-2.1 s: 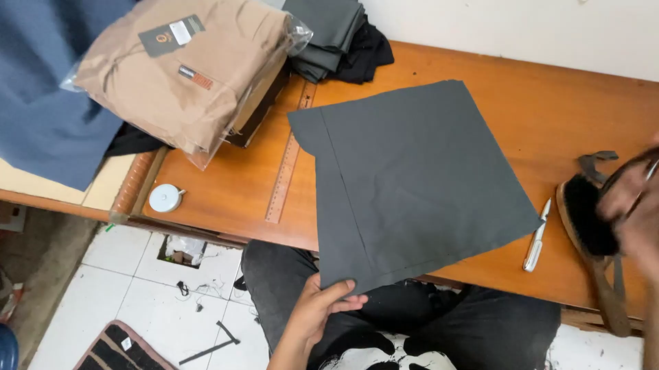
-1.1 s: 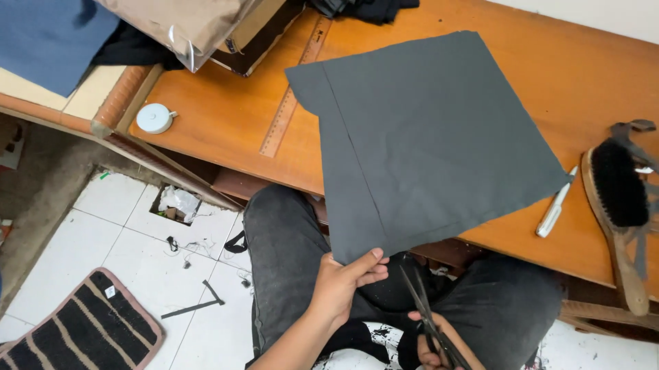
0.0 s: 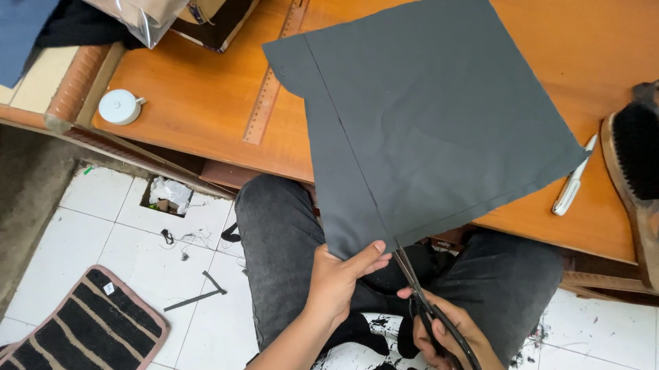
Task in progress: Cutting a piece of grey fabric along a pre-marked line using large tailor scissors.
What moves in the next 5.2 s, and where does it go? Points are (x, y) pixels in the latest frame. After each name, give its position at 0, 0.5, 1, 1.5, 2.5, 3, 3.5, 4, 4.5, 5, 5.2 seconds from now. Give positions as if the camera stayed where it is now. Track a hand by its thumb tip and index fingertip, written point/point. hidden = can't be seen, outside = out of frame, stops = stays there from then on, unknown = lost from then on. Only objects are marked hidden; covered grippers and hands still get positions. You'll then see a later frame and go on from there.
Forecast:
grey fabric piece: (422, 121) (419, 125) (419, 126) (419, 128) (414, 132) (413, 133) (412, 134) (412, 137) stops
left hand: (382, 244)/(378, 246) (382, 245)/(379, 246) (383, 245)/(378, 249) (382, 249)/(376, 252) (381, 253)/(379, 253) (381, 257)/(378, 258) (381, 257)/(378, 258) (381, 260)/(376, 260) stops
right hand: (430, 317)/(404, 289) (425, 316)/(404, 290) (424, 321)/(403, 294) (426, 321)/(402, 299) (418, 313)/(396, 299) (418, 321)/(394, 305) stops

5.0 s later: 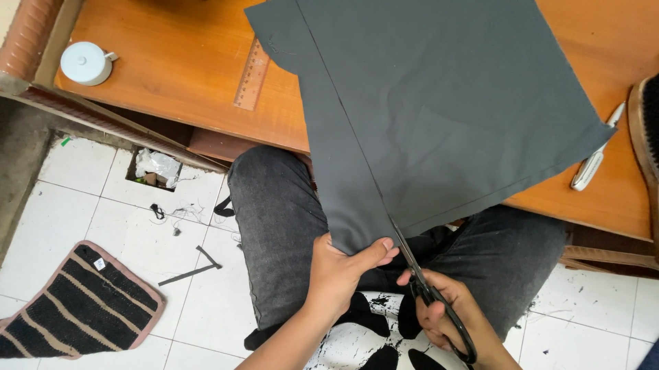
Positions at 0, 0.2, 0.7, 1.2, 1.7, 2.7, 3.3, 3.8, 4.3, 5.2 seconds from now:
grey fabric piece: (427, 105) (427, 106) (426, 106) (425, 106) (424, 108) (423, 111) (423, 111) (422, 113) stops
large black tailor scissors: (422, 281) (423, 280) (420, 280) (421, 279) (421, 276) (416, 276) (416, 276) (415, 274) stops
left hand: (390, 242)/(385, 242) (390, 243)/(387, 242) (388, 243)/(384, 243) (390, 245)/(387, 243) (391, 246)/(387, 242) (389, 247)/(385, 247) (390, 249)/(385, 253) (391, 252)/(386, 256) (389, 252)/(378, 261) (386, 255)/(377, 265)
right hand: (434, 305)/(397, 284) (439, 305)/(397, 284) (430, 301)/(397, 284) (433, 300)/(397, 284) (438, 300)/(395, 281) (417, 295)/(391, 276) (413, 296)/(391, 276) (429, 296)/(389, 277) (429, 295)/(388, 275) (402, 299)/(387, 276)

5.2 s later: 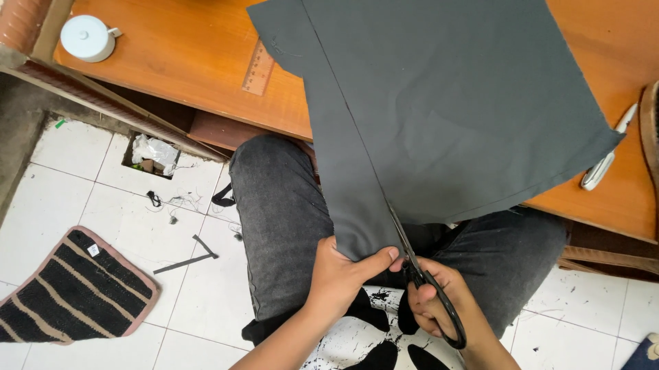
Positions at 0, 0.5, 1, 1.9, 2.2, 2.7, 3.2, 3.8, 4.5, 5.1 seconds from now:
grey fabric piece: (433, 105) (434, 106) (433, 103) (450, 100) (446, 99) (442, 100) (440, 100) (435, 103) stops
left hand: (395, 249)/(385, 258) (398, 249)/(391, 262) (354, 224)/(366, 214) (387, 224)/(378, 228) (387, 226)/(375, 232) (384, 226)/(379, 224) (383, 227)/(377, 225) (382, 231)/(376, 233) stops
right hand: (406, 294)/(391, 270) (418, 288)/(390, 269) (430, 292)/(393, 276) (432, 279)/(386, 272) (429, 279)/(385, 271) (426, 276)/(384, 268) (427, 279)/(384, 273) (430, 280)/(382, 275) (424, 277)/(382, 277) (418, 276)/(373, 253)

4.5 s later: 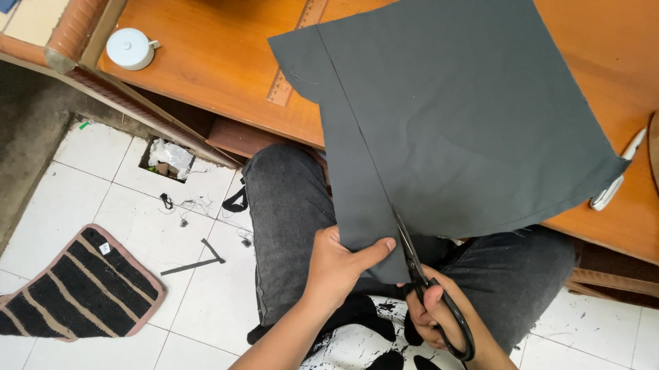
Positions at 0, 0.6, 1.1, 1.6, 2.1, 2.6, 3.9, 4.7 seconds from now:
left hand: (391, 240)/(385, 241) (391, 242)/(383, 242) (390, 242)/(383, 245) (390, 244)/(381, 248) (388, 244)/(381, 245) (389, 246)/(380, 250) (388, 252)/(370, 263) (387, 254)/(365, 267)
right hand: (432, 284)/(390, 284) (427, 282)/(383, 260) (432, 284)/(391, 285) (429, 285)/(384, 263) (422, 281)/(384, 262) (421, 281)/(384, 274) (422, 280)/(385, 278) (421, 281)/(396, 291)

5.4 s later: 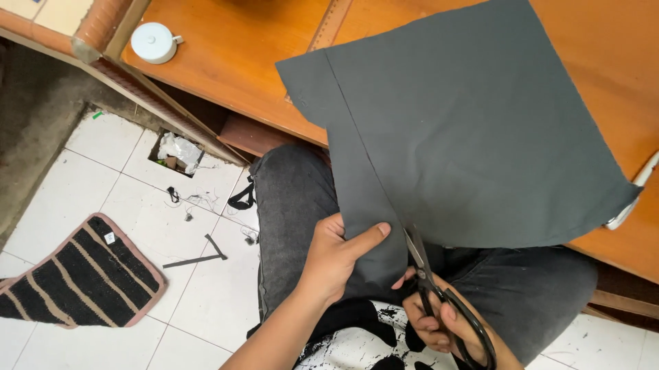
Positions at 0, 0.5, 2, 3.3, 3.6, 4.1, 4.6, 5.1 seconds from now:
large black tailor scissors: (431, 287) (427, 291) (420, 282) stops
left hand: (384, 226)/(386, 224) (390, 231)/(389, 223) (386, 233)/(386, 237) (388, 238)/(387, 242) (387, 238)/(385, 241) (391, 242)/(388, 251) (388, 241)/(387, 246) (390, 245)/(384, 255)
right hand: (444, 302)/(395, 285) (422, 294)/(401, 312) (418, 292)/(393, 284) (421, 290)/(394, 277) (424, 294)/(397, 288) (427, 287)/(396, 289) (429, 289)/(392, 285) (432, 289)/(391, 285)

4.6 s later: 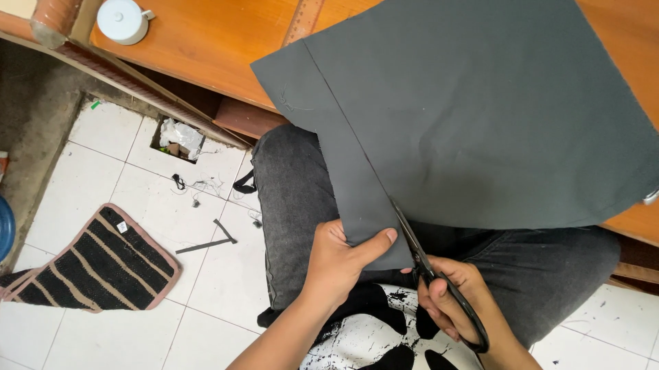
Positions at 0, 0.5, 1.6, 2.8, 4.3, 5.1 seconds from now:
grey fabric piece: (460, 113) (458, 114) (458, 116) (456, 120) (457, 121) (532, 108)
large black tailor scissors: (425, 267) (426, 268) (424, 265) (423, 262) (422, 265) (470, 257)
left hand: (392, 230)/(391, 236) (394, 235)/(388, 246) (393, 240)/(384, 250) (397, 247)/(386, 257) (347, 196)/(360, 178) (386, 138)/(357, 102)
right hand: (438, 283)/(398, 274) (441, 283)/(397, 275) (429, 282)/(418, 296) (430, 275)/(389, 263) (433, 285)/(402, 279) (483, 272)/(440, 269)

